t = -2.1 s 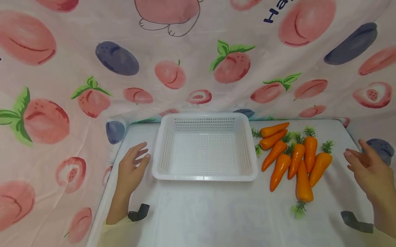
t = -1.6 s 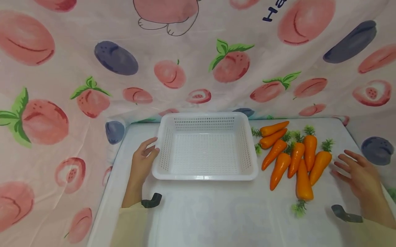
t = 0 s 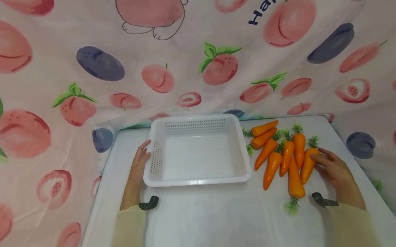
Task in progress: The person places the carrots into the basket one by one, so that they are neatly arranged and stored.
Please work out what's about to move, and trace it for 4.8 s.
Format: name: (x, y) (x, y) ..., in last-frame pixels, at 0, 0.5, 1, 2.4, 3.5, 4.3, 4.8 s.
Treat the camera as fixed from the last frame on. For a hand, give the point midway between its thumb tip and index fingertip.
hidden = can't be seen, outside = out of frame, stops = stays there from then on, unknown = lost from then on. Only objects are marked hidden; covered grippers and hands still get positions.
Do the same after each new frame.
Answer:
orange toy carrot with green top: (309, 163) (309, 164) (310, 164) (319, 157) (268, 152) (239, 140) (219, 138)
right hand: (315, 150) (313, 150) (312, 151) (323, 142) (272, 127) (243, 124) (227, 123)

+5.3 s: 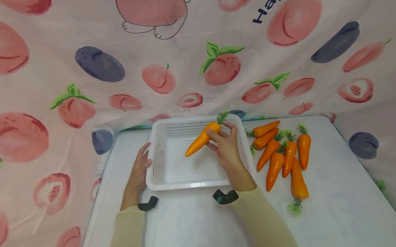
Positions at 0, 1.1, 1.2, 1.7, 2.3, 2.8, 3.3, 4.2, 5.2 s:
orange toy carrot with green top: (203, 139) (193, 149) (193, 150) (189, 154) (189, 158) stops
right hand: (217, 126) (207, 136) (207, 137) (207, 138) (212, 129) (227, 126) (254, 116) (304, 117) (318, 137)

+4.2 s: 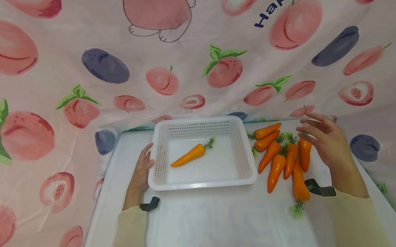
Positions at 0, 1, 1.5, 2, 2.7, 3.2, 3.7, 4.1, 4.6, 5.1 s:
orange toy carrot with green top: (304, 152) (304, 152) (304, 152) (304, 152) (303, 151) (302, 150) (305, 151) (309, 148) (296, 145) (278, 142)
right hand: (305, 119) (319, 139) (317, 136) (311, 136) unknown

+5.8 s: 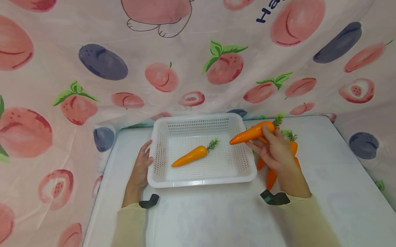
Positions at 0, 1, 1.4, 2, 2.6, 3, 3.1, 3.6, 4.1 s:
orange toy carrot with green top: (253, 132) (217, 135) (210, 138) (209, 140) (206, 142) (199, 141) (191, 140) stops
right hand: (264, 124) (230, 125) (221, 129) (219, 131) (217, 132) (217, 133) (217, 134) (220, 131) (267, 121)

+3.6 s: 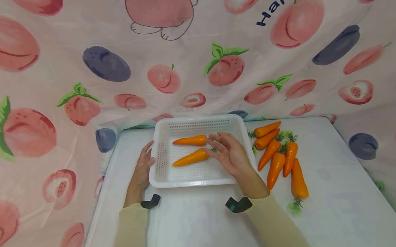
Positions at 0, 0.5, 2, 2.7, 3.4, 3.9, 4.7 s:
orange toy carrot with green top: (298, 181) (298, 181) (298, 181) (293, 180) (298, 174) (300, 169) (292, 158)
right hand: (222, 132) (267, 121) (317, 155) (296, 164) (301, 162) (303, 157) (289, 152)

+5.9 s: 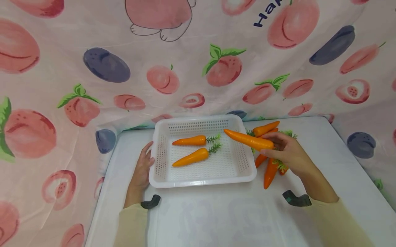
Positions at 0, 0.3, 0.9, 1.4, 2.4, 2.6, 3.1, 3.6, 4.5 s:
orange toy carrot with green top: (251, 141) (239, 140) (215, 141) (205, 143) (197, 150) (197, 150) (191, 170) stops
right hand: (261, 144) (249, 143) (227, 142) (216, 143) (209, 149) (209, 150) (212, 147) (231, 141) (300, 126)

